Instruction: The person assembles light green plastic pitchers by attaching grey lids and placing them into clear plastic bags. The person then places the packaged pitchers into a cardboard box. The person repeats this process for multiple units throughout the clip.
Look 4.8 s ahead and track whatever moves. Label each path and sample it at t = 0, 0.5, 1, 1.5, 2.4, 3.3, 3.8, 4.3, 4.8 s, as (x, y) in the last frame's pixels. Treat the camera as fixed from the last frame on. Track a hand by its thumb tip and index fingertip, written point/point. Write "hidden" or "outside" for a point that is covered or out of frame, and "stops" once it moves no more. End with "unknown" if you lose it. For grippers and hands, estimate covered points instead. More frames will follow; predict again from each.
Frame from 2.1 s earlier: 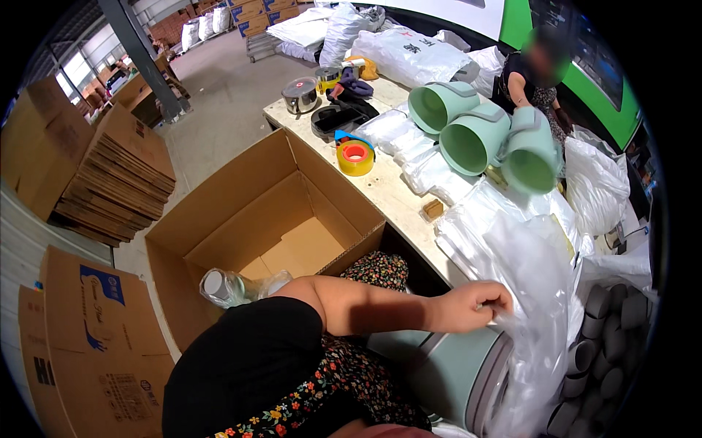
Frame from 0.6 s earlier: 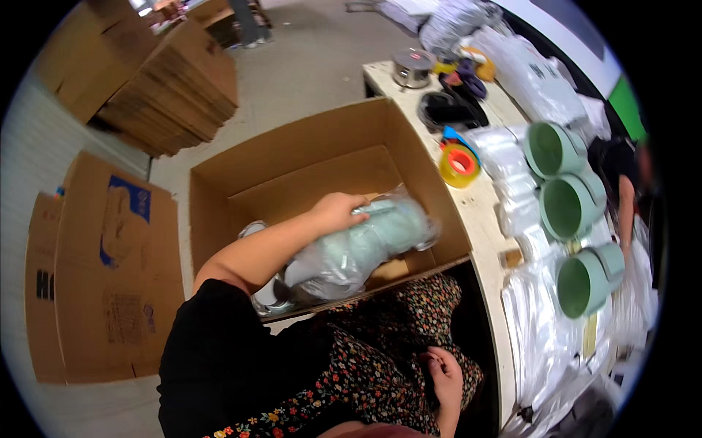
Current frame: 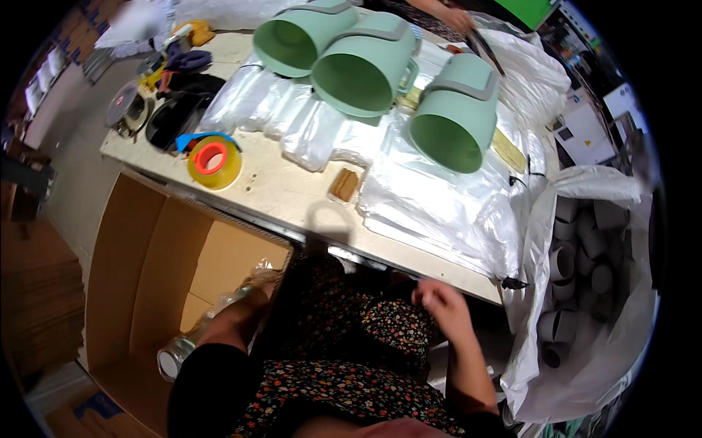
light green plastic pitcher: (254, 287) hidden hidden hidden hidden hidden (256, 316) stops
clear plastic bag: (257, 283) hidden hidden hidden hidden hidden (252, 311) stops
light green plastic pitcher: (457, 113) (460, 133) (429, 338) (412, 323) (406, 276) (429, 321) (443, 351) (441, 354) (439, 348)
grey cup-shaped cap: hidden hidden hidden (563, 309) hidden (342, 366) (350, 376) (360, 388) (357, 384)
grey round screw-on lid: hidden hidden hidden hidden hidden (479, 416) (511, 353) (514, 367) (513, 355)
left hand: (281, 283)/(283, 283) (263, 263)/(266, 252) (389, 345)/(409, 293) (392, 314)/(393, 298) (355, 325)/(361, 287) (374, 343)/(392, 311) (376, 376)/(386, 354) (380, 365)/(408, 333) (381, 363)/(405, 327)
right hand: (425, 296)/(418, 283) (496, 159)/(483, 144) (479, 356)/(476, 349) (550, 314)/(572, 305) (415, 365)/(404, 362) (489, 408)/(498, 408) (532, 383)/(533, 364) (485, 404)/(526, 377) (488, 389)/(524, 363)

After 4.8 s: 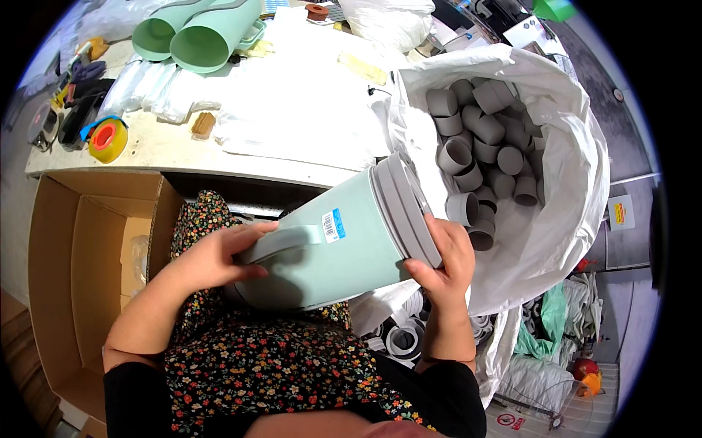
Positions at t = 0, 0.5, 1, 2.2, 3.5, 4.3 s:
light green plastic pitcher: (327, 245) (327, 244) (337, 248) (330, 237) (320, 227) (329, 222)
grey cup-shaped cap: (233, 291) hidden hidden (251, 299) hidden hidden
grey round screw-on lid: (407, 212) (400, 208) (419, 223) (415, 200) (381, 164) (394, 174)
left hand: (264, 274)/(277, 228) (261, 285)/(263, 254) (275, 286)/(276, 258) (258, 232)/(262, 214) (319, 314)/(317, 288) (281, 276)/(288, 248)
right hand: (399, 265)/(426, 217) (404, 269)/(415, 217) (458, 163)/(421, 127) (481, 160)/(455, 119) (386, 177)/(387, 156) (429, 161)/(386, 119)

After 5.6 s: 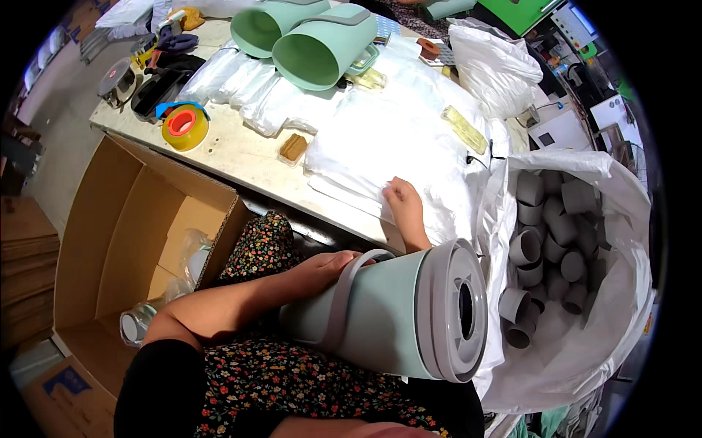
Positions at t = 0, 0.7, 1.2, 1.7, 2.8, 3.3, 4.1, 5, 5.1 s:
light green plastic pitcher: (378, 312) (386, 329) (386, 329) (386, 306) (334, 257) (331, 255) (326, 268) (302, 269) (287, 258)
grey cup-shaped cap: (292, 320) (297, 329) hidden hidden (282, 368) (278, 362) (286, 375) (238, 361) (204, 371)
grey round screw-on lid: (455, 310) (457, 348) (457, 348) (453, 294) (367, 157) hidden hidden (354, 164) (347, 163)
clear plastic bag: (378, 159) (375, 216) (451, 204) (448, 297) (301, 327) (300, 307) (304, 323) (281, 289) (260, 282)
left hand: (356, 252)/(371, 262) (353, 264)/(353, 252) (384, 208)/(376, 207) (350, 248)/(351, 248) (334, 307)/(351, 283) (329, 307)/(328, 262) (324, 312)/(315, 260) (305, 318)/(309, 275) (325, 306)/(335, 277)
right hand: (386, 191)/(389, 187) (398, 243)/(395, 241) (444, 269)/(438, 267) (382, 391)/(378, 378) (383, 209)/(396, 143) (362, 142)/(380, 148) (350, 181)/(369, 134) (376, 290)/(389, 271) (366, 283)/(376, 263)

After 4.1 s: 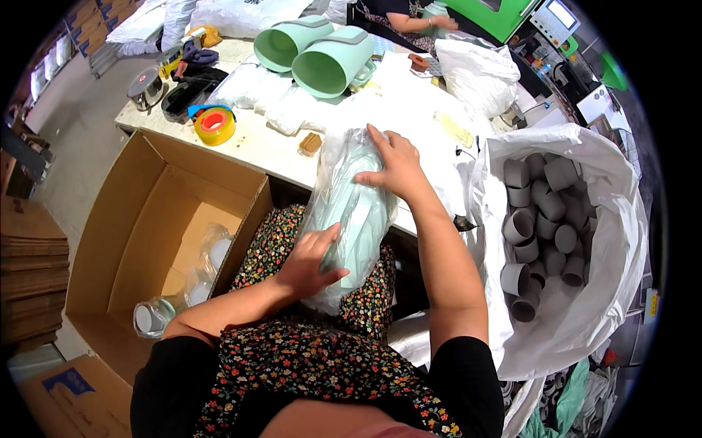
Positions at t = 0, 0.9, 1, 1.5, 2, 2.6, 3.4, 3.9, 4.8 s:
light green plastic pitcher: (351, 214) (332, 215) (319, 208) (163, 252) (121, 339) (136, 313) hidden hidden hidden
grey cup-shaped cap: (322, 298) (273, 299) (237, 316) (145, 353) (102, 357) (118, 327) hidden hidden hidden
grey round screw-on lid: hidden (367, 141) (361, 142) (198, 168) hidden hidden hidden hidden hidden
clear plastic bag: (347, 217) (318, 221) (301, 218) (167, 264) (120, 343) (132, 313) hidden hidden hidden
light green plastic pitcher: (333, 62) (333, 62) (333, 62) (333, 62) (333, 62) (333, 62) (318, 23) (302, 188) (350, 213)
grey cup-shaped cap: hidden hidden hidden hidden hidden hidden hidden (506, 267) (387, 296)
left hand: (346, 274)/(337, 225) (328, 281)/(331, 241) (345, 272)/(354, 241) (127, 263)/(121, 249) (152, 326)/(149, 328) (214, 230)/(214, 209) (292, 21)/(291, 20) (213, 131)/(231, 123) (316, 192)/(331, 203)
right hand: (362, 164)/(375, 125) (388, 262)/(398, 246) (379, 255)/(387, 238) (388, 239)/(394, 224) (438, 263)/(438, 250) (420, 260)/(420, 245) (353, 283)/(355, 271) (512, 275)/(517, 271) (436, 308)/(411, 283)

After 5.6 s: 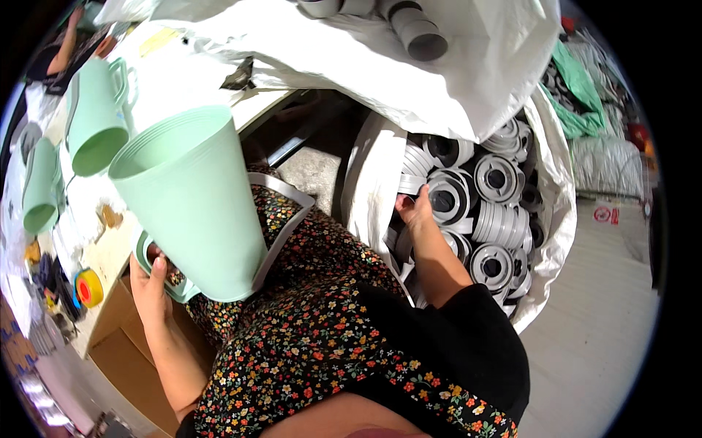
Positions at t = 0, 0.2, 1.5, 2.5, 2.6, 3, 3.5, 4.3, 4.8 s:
light green plastic pitcher: (197, 208) (216, 203) (284, 182) (245, 168) (245, 168) (245, 168) (245, 168) (317, 214) (311, 221)
grey cup-shaped cap: hidden hidden (247, 274) (268, 276) (268, 276) (268, 276) (268, 276) (277, 285) (275, 302)
grey round screw-on lid: (412, 175) (429, 178) (283, 103) (196, 81) (196, 81) (196, 81) (196, 81) (364, 145) (345, 143)
left hand: (160, 258)/(154, 242) (176, 265)/(159, 239) (256, 294)/(240, 267) unknown
right hand: (427, 182)/(412, 186) (433, 168)/(443, 165) (284, 160)/(267, 115) unknown

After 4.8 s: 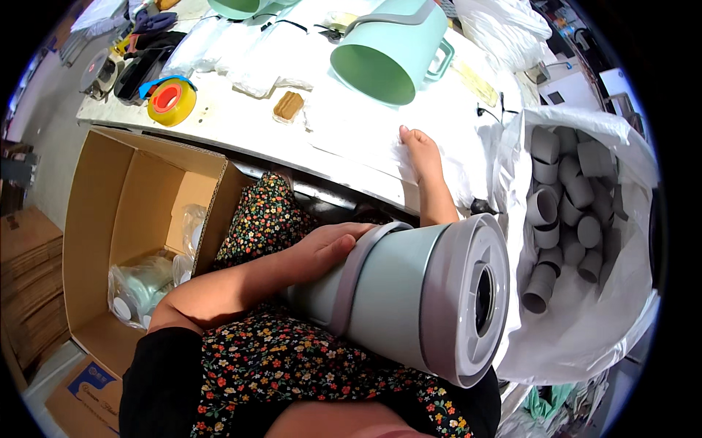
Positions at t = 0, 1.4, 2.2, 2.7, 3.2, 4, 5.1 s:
light green plastic pitcher: (393, 293) (388, 297) (362, 186) (139, 242) (180, 288) hidden hidden
grey cup-shaped cap: (298, 296) (293, 274) (192, 322) (145, 343) (168, 317) hidden hidden
grey round screw-on lid: (472, 299) (470, 316) (427, 124) (126, 177) hidden hidden hidden
clear plastic bag: (400, 142) (450, 191) (349, 190) (148, 249) (180, 282) hidden hidden
left hand: (352, 240)/(384, 230) (375, 130)/(387, 113) (360, 261)/(382, 238) (100, 250)/(98, 240) (210, 249)/(209, 252) (259, 125)/(258, 118) (321, 295)/(308, 294)
right hand: (399, 132)/(401, 144) (514, 270)/(508, 255) (322, 283)/(312, 270) (325, 236)/(316, 224) (357, 265)/(351, 257) (313, 222)/(311, 216) (301, 229)/(302, 222)

